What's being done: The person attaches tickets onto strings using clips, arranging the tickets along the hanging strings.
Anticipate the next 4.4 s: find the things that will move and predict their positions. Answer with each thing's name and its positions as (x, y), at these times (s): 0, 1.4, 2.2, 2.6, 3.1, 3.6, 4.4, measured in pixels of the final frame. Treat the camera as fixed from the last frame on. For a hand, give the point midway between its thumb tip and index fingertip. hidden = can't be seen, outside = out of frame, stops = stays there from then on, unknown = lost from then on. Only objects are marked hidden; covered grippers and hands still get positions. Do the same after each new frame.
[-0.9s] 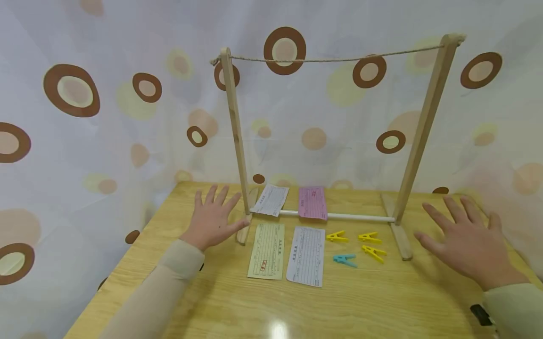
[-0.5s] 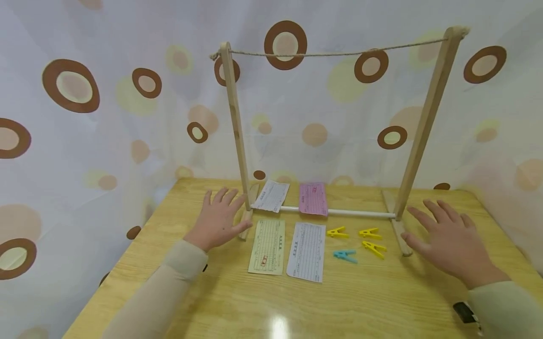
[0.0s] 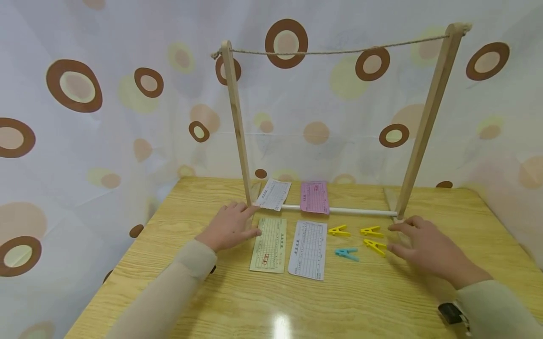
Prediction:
pale yellow ticket: (269, 244) (269, 247) (269, 248) (278, 227) (305, 195) (327, 176) (367, 138)
yellow clothespin: (375, 247) (375, 247) (378, 252) (386, 237) (396, 212) (414, 174) (442, 79)
left hand: (267, 218) (271, 227) (268, 236) (276, 212) (299, 187) (320, 169) (352, 133)
right hand: (387, 236) (380, 251) (385, 252) (392, 237) (400, 209) (421, 171) (457, 74)

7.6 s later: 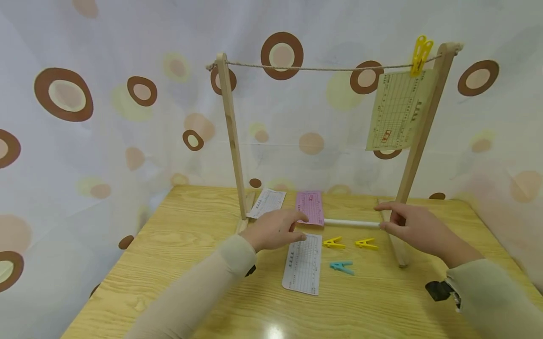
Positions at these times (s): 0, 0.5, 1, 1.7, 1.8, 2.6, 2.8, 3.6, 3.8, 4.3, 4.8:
white ticket: (303, 264) (303, 264) (303, 263) (299, 268) (299, 268) (300, 261) (303, 256) (310, 224) (311, 216) (318, 188) (343, 143)
yellow clothespin: (367, 244) (367, 244) (366, 243) (364, 242) (364, 241) (369, 234) (372, 228) (370, 189) (372, 177) (371, 124) (371, 61)
left hand: (312, 227) (305, 238) (303, 238) (303, 245) (302, 246) (298, 244) (301, 240) (304, 210) (302, 202) (307, 171) (330, 129)
right hand: (377, 215) (372, 237) (371, 243) (372, 244) (371, 245) (373, 233) (375, 225) (378, 187) (380, 173) (379, 119) (384, 55)

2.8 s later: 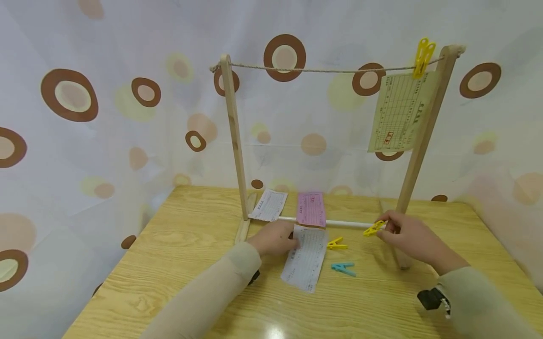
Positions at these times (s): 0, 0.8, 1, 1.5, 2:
white ticket: (305, 257) (312, 225) (314, 216) (320, 189) (345, 144)
yellow clothespin: (374, 229) (372, 191) (375, 178) (374, 126) (374, 63)
left hand: (303, 241) (306, 211) (304, 203) (309, 172) (332, 130)
right hand: (377, 226) (380, 188) (383, 175) (382, 121) (387, 57)

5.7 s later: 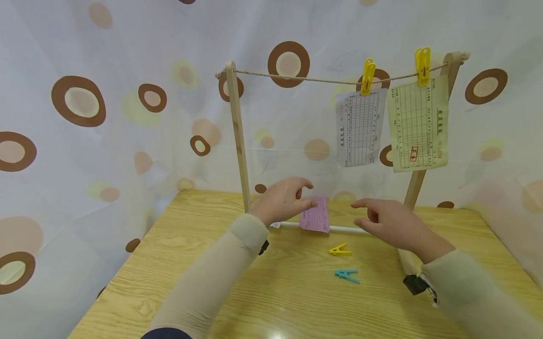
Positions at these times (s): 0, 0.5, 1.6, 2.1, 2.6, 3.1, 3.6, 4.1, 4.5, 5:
pink ticket: (315, 216) (315, 216) (314, 214) (316, 220) (322, 224) (313, 227) (305, 228) (306, 211) (306, 196) (302, 173)
yellow clothespin: (339, 250) (339, 250) (340, 250) (338, 251) (338, 250) (344, 250) (354, 237) (356, 220) (348, 183) (342, 138)
left hand: (320, 195) (314, 211) (312, 215) (310, 226) (309, 222) (300, 221) (293, 223) (298, 214) (295, 204) (290, 189)
right hand: (355, 213) (350, 240) (344, 245) (344, 247) (345, 247) (353, 244) (358, 232) (361, 215) (357, 182) (356, 135)

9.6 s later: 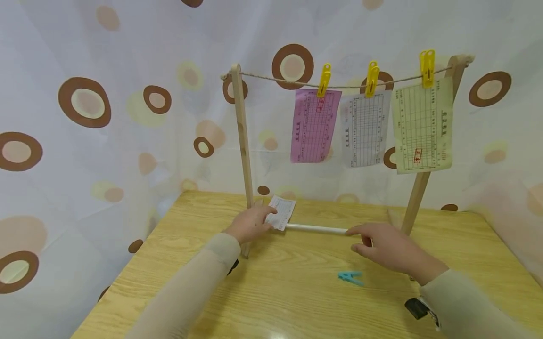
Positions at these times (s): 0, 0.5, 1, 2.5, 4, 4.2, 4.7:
white ticket: (280, 213) (280, 213) (284, 215) (291, 237) (286, 241) (287, 241) (283, 232)
blue clothespin: (350, 277) (350, 277) (349, 277) (347, 273) (347, 256) (347, 245) (343, 227)
right hand: (350, 238) (354, 262) (356, 271) (355, 268) (356, 252) (355, 244) (350, 225)

